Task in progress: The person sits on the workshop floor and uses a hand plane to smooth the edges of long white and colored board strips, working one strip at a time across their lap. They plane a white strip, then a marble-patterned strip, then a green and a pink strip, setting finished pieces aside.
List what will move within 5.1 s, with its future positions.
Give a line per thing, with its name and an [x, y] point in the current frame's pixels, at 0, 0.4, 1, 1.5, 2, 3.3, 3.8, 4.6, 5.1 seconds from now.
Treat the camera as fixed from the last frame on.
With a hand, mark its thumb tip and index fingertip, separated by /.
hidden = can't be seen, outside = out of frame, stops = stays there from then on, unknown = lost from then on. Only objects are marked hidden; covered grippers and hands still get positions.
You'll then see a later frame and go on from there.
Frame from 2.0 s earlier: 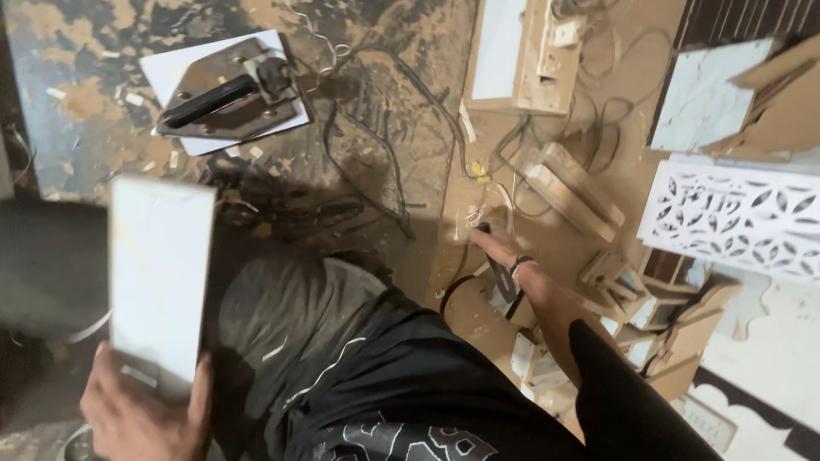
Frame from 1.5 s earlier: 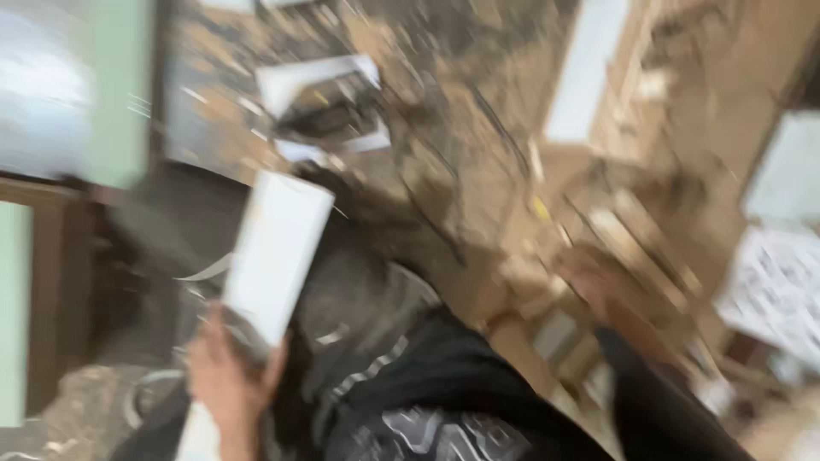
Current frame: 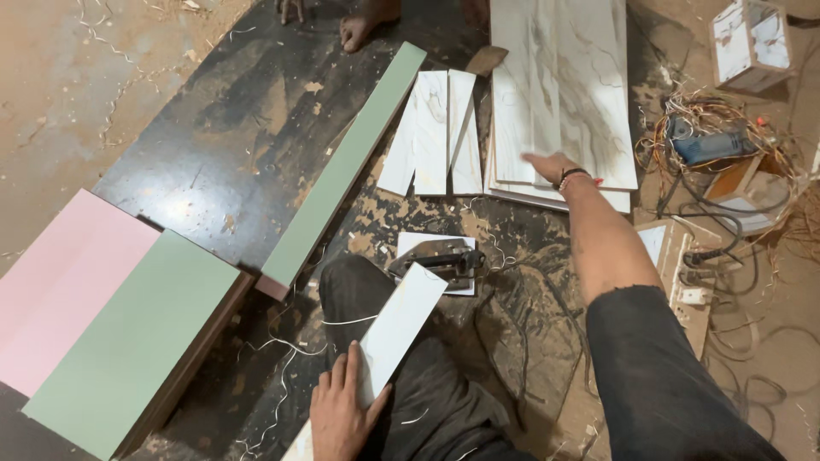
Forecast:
long white marble-patterned strip: [356, 387] [322, 424] [309, 458] outside outside outside [312, 437] outside outside
slotted metal plane blade: hidden [461, 249] [441, 265] [445, 259] [465, 224] [436, 207] [351, 286] outside outside
left hand: [387, 389]/[349, 340] [387, 396]/[349, 352] [392, 393]/[353, 348] [392, 394]/[354, 349] [392, 395]/[353, 350] outside outside outside outside
right hand: [511, 152]/[532, 158] [457, 255]/[452, 250] [428, 257]/[426, 254] [429, 250]/[428, 245] [429, 261]/[431, 256] [429, 241]/[419, 259] [439, 253]/[434, 250] outside outside

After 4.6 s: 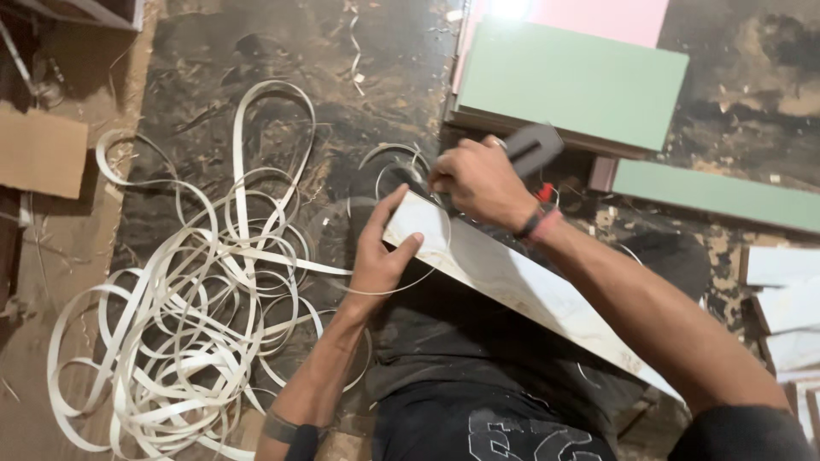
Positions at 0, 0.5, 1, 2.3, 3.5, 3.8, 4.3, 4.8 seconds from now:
long white marble-patterned strip: [538, 292] [553, 308] [570, 311] [414, 47] [455, 279] [450, 278] [454, 280] [465, 281]
slotted metal plane blade: [502, 159] [504, 176] [456, 135] [702, 313] [673, 384] [689, 372] [686, 372] [690, 360]
left hand: [420, 238]/[407, 190] [434, 246]/[421, 203] [438, 243]/[412, 219] outside [552, 342]/[582, 290] stops
right hand: [436, 186]/[439, 187] [433, 190]/[431, 193] [421, 213]/[419, 209] [711, 256]/[702, 250] [689, 367]/[687, 358] [694, 342]/[690, 334] [697, 354]/[684, 340] [699, 340]/[691, 333]

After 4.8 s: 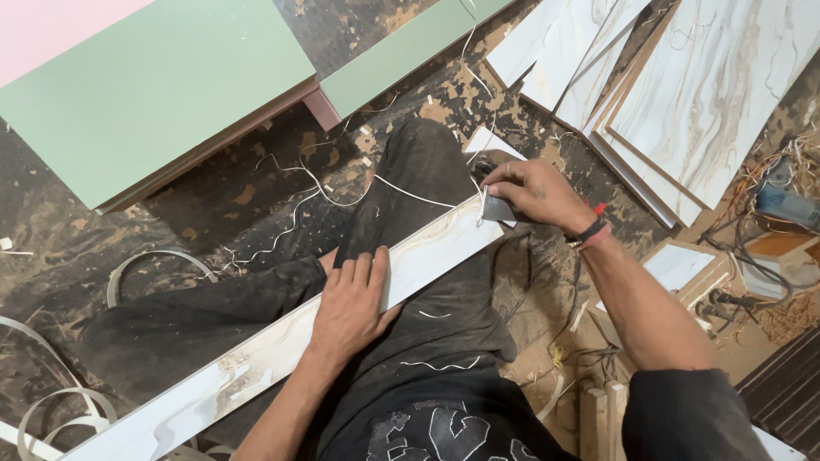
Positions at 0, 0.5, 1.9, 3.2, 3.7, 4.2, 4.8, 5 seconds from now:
long white marble-patterned strip: [275, 348] [274, 353] [273, 346] [257, 358] [298, 330] [326, 291] [332, 300] [328, 301]
slotted metal plane blade: [502, 209] [546, 183] [496, 265] hidden [531, 157] [528, 151] [164, 244] [137, 254]
left hand: [398, 305]/[380, 246] [398, 303]/[379, 246] [395, 305]/[379, 246] [378, 317]/[345, 265] outside [115, 391]/[85, 359] [154, 379]/[98, 355] [158, 377]/[105, 354]
right hand: [494, 189]/[488, 185] [490, 204]/[479, 198] [479, 244]/[478, 187] [392, 244]/[387, 243] [478, 187]/[473, 180] [498, 189]/[480, 190] [153, 318]/[143, 330] [111, 344]/[110, 338]

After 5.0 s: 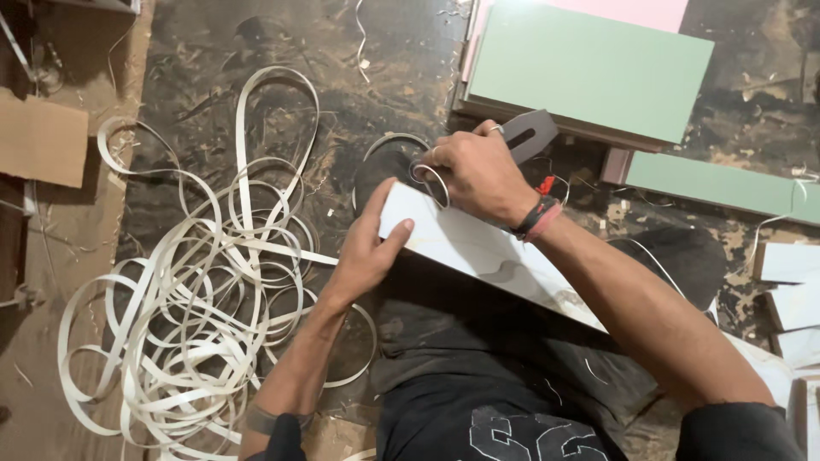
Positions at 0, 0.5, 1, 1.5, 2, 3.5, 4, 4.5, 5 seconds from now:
long white marble-patterned strip: [561, 292] [552, 294] [546, 294] [577, 300] [586, 297] outside outside stops
slotted metal plane blade: [502, 147] [523, 176] [488, 149] [453, 107] [613, 192] outside [648, 316] [642, 304] [703, 309]
long green strip: [743, 188] [743, 188] [743, 188] [743, 188] [743, 188] [743, 188] [743, 188] [781, 212] [717, 237]
left hand: [409, 224]/[392, 180] [416, 225]/[399, 185] [420, 224]/[403, 186] [426, 229]/[401, 208] [413, 211]/[410, 198] [555, 227]/[555, 216] [656, 188]/[689, 160] [626, 205]/[672, 159] [612, 291]/[641, 215]
right hand: [424, 179]/[421, 175] [457, 197]/[440, 195] [419, 174]/[412, 175] [420, 189]/[420, 195] [528, 161]/[548, 148] outside [637, 294]/[658, 300] [633, 286]/[654, 291] [759, 264]/[733, 256]

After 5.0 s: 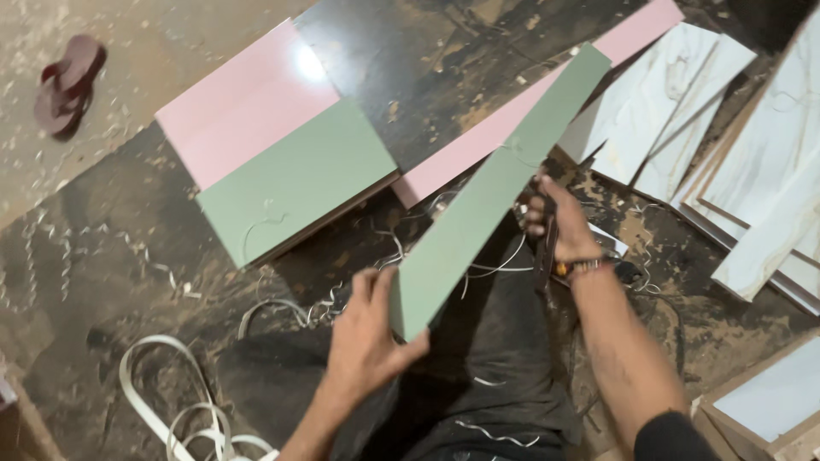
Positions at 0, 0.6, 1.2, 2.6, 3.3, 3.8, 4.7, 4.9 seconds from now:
slotted metal plane blade: [548, 237] [569, 308] [574, 331] [571, 354] [574, 346] [546, 426] [466, 295] [462, 295]
long green strip: [500, 186] [547, 257] [558, 277] [561, 304] [546, 293] [481, 314] [469, 308] [469, 308]
left hand: [424, 334]/[390, 266] [348, 460]/[313, 395] [310, 440]/[304, 420] outside/[327, 432] [282, 433]/[291, 411] [284, 415]/[282, 403] [280, 407]/[262, 400] [280, 407]/[261, 399]
right hand: [543, 177]/[529, 183] [586, 241]/[580, 251] [599, 273]/[588, 281] [591, 296]/[578, 303] [591, 282]/[581, 295] [504, 360]/[483, 366] [451, 292]/[450, 284] [447, 293]/[443, 285]

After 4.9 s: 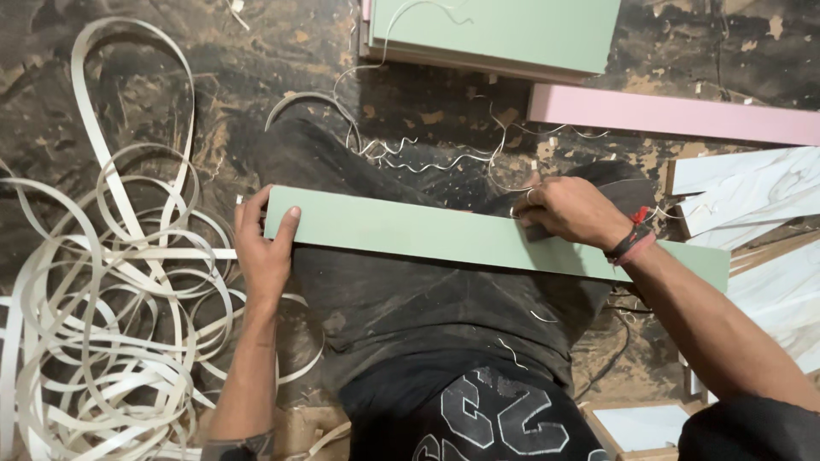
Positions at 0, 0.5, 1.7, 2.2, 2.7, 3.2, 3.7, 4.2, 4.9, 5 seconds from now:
slotted metal plane blade: [538, 230] [516, 220] [458, 184] [614, 308] [680, 321] [655, 311] [597, 315] hidden hidden hidden
long green strip: [497, 242] [490, 240] [469, 244] [503, 249] [516, 244] [548, 247] [603, 264] [753, 330] outside outside
left hand: [295, 210]/[273, 188] [299, 213]/[276, 188] [309, 215]/[279, 183] [496, 303]/[529, 266] [575, 293]/[607, 257] [399, 256]/[415, 188] [428, 272]/[435, 207] [625, 348]/[634, 299] [532, 157]/[533, 141] [539, 137]/[541, 114]
right hand: [527, 219]/[522, 210] [508, 205]/[507, 194] [454, 163]/[449, 158] [631, 283]/[610, 282] [715, 287]/[701, 285] [696, 286]/[674, 285] [620, 281]/[610, 279] [702, 340]/[678, 322] [742, 287]/[725, 274] [664, 256]/[648, 259]

